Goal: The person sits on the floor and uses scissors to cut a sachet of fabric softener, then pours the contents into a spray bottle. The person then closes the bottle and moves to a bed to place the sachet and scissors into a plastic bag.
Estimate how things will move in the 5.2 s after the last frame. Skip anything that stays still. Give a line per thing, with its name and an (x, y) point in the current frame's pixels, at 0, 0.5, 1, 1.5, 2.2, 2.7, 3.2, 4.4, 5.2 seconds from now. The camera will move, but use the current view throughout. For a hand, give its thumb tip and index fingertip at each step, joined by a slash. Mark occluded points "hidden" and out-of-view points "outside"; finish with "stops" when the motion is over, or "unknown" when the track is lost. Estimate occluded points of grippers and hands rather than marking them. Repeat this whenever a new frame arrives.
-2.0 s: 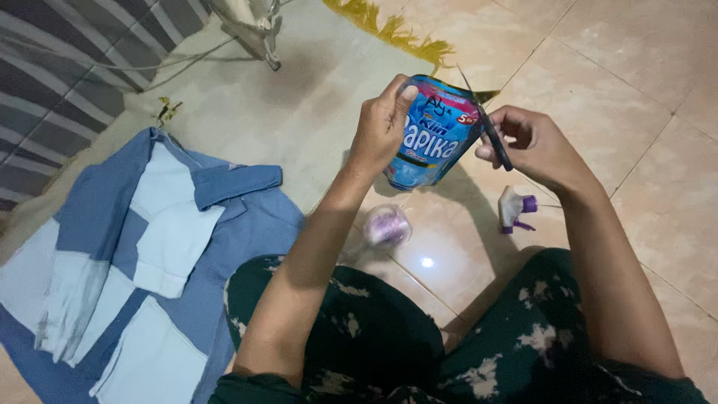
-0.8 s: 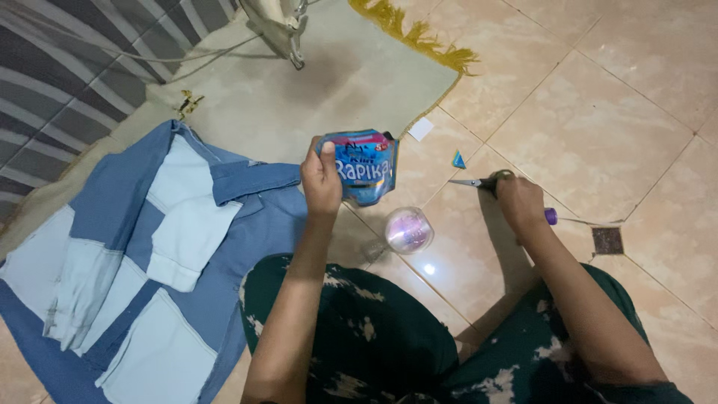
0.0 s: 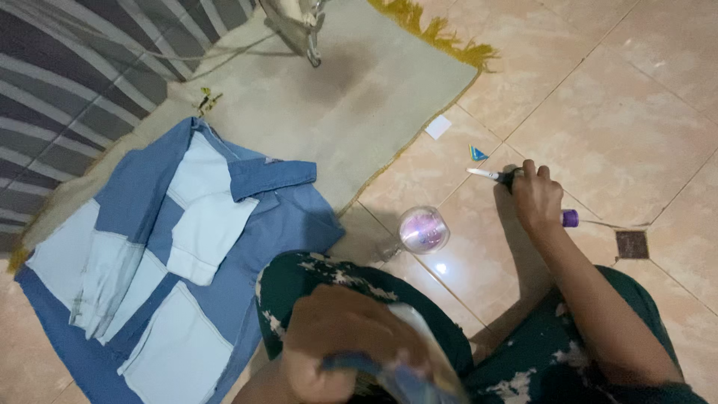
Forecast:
blue fabric softener sachet: (409, 365) (345, 229) (371, 219) (400, 221) (393, 215) (406, 181) (412, 189) (410, 196) (409, 195)
clear plastic spray bottle: (423, 230) (430, 220) (456, 220) stops
left hand: (373, 360)/(390, 361) (312, 207)/(330, 208) (332, 189)/(347, 189) (370, 187)/(380, 189) (333, 180)/(347, 160) (366, 182)/(392, 176) (369, 177)/(390, 183) (371, 186)/(383, 194) (366, 183)/(374, 192)
right hand: (524, 183)/(524, 183) (395, 245)/(392, 233) (457, 236)/(452, 204) (490, 207)/(500, 159) (398, 186)/(406, 182) (430, 160)/(439, 137) (474, 174)/(465, 157) (470, 185)/(461, 174) (470, 184)/(463, 176)

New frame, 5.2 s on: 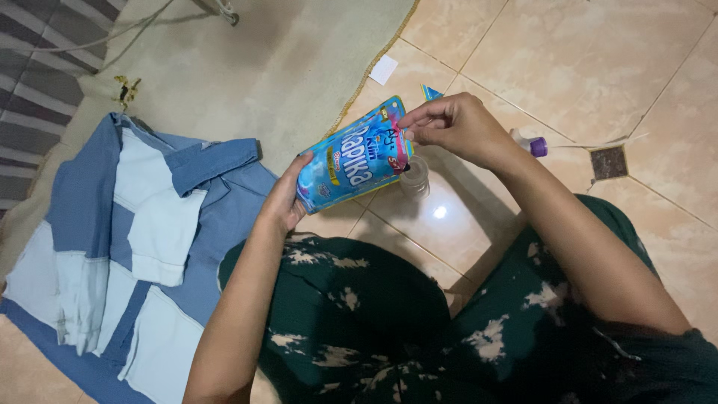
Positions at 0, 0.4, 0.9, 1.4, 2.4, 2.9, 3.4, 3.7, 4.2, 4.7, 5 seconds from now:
blue fabric softener sachet: (353, 158) (352, 158) (350, 156) (347, 154) (346, 151) (344, 149) (342, 147) stops
left hand: (308, 153)/(323, 160) (305, 152)/(323, 159) (300, 148)/(314, 153) (297, 144)/(311, 151) (295, 141)/(304, 145) (293, 137)/(302, 143) (290, 137)/(299, 142) (289, 136)/(300, 143) (288, 135)/(299, 141) stops

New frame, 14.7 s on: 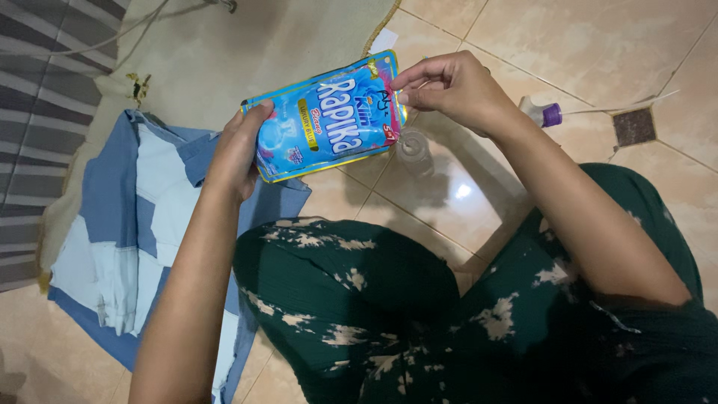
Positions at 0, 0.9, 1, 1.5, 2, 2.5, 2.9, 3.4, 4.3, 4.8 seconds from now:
blue fabric softener sachet: (323, 117) (323, 115) (323, 115) (323, 114) (324, 113) (327, 113) (330, 113) (334, 113) (353, 113) (360, 118)
left hand: (265, 102)/(275, 108) (264, 99)/(275, 103) (265, 97)/(276, 101) (264, 96)/(274, 101) (265, 94)/(274, 99) (266, 94)/(276, 104) (271, 93)/(277, 102) (276, 88)/(281, 96) (301, 86)/(292, 96) (318, 92)/(300, 96)
right hand: (405, 100)/(396, 88) (405, 97)/(397, 86) (405, 98)/(397, 86) (406, 97)/(399, 87) (408, 97)/(400, 87) (411, 98)/(404, 88) (415, 99)/(407, 88) (420, 100)/(413, 91) (437, 110)/(434, 102) (442, 112)/(442, 104)

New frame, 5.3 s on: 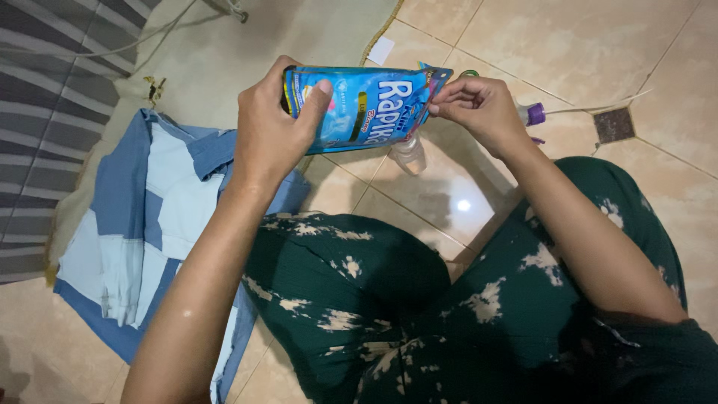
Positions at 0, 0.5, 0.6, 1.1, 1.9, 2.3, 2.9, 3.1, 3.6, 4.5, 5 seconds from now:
blue fabric softener sachet: (363, 109) (363, 109) (363, 107) (366, 105) (348, 110) (336, 110) (340, 104) (347, 98) (369, 88) (356, 100) (351, 106)
left hand: (328, 83)/(312, 89) (329, 86)/(308, 89) (331, 83)/(312, 85) (333, 80)/(313, 80) (304, 89)/(293, 96) (284, 95)/(282, 105) (289, 76)/(288, 92) (300, 64)/(297, 80) (337, 54)/(311, 47) (320, 73)/(301, 70) (311, 88)/(293, 87)
right hand: (438, 108)/(438, 103) (436, 110)/(435, 104) (437, 109)/(437, 103) (439, 105)/(439, 98) (430, 104)/(431, 95) (422, 97)/(423, 89) (423, 96)/(424, 87) (428, 98)/(431, 90) (436, 100)/(442, 91) (432, 97)/(437, 71) (432, 96)/(431, 80)

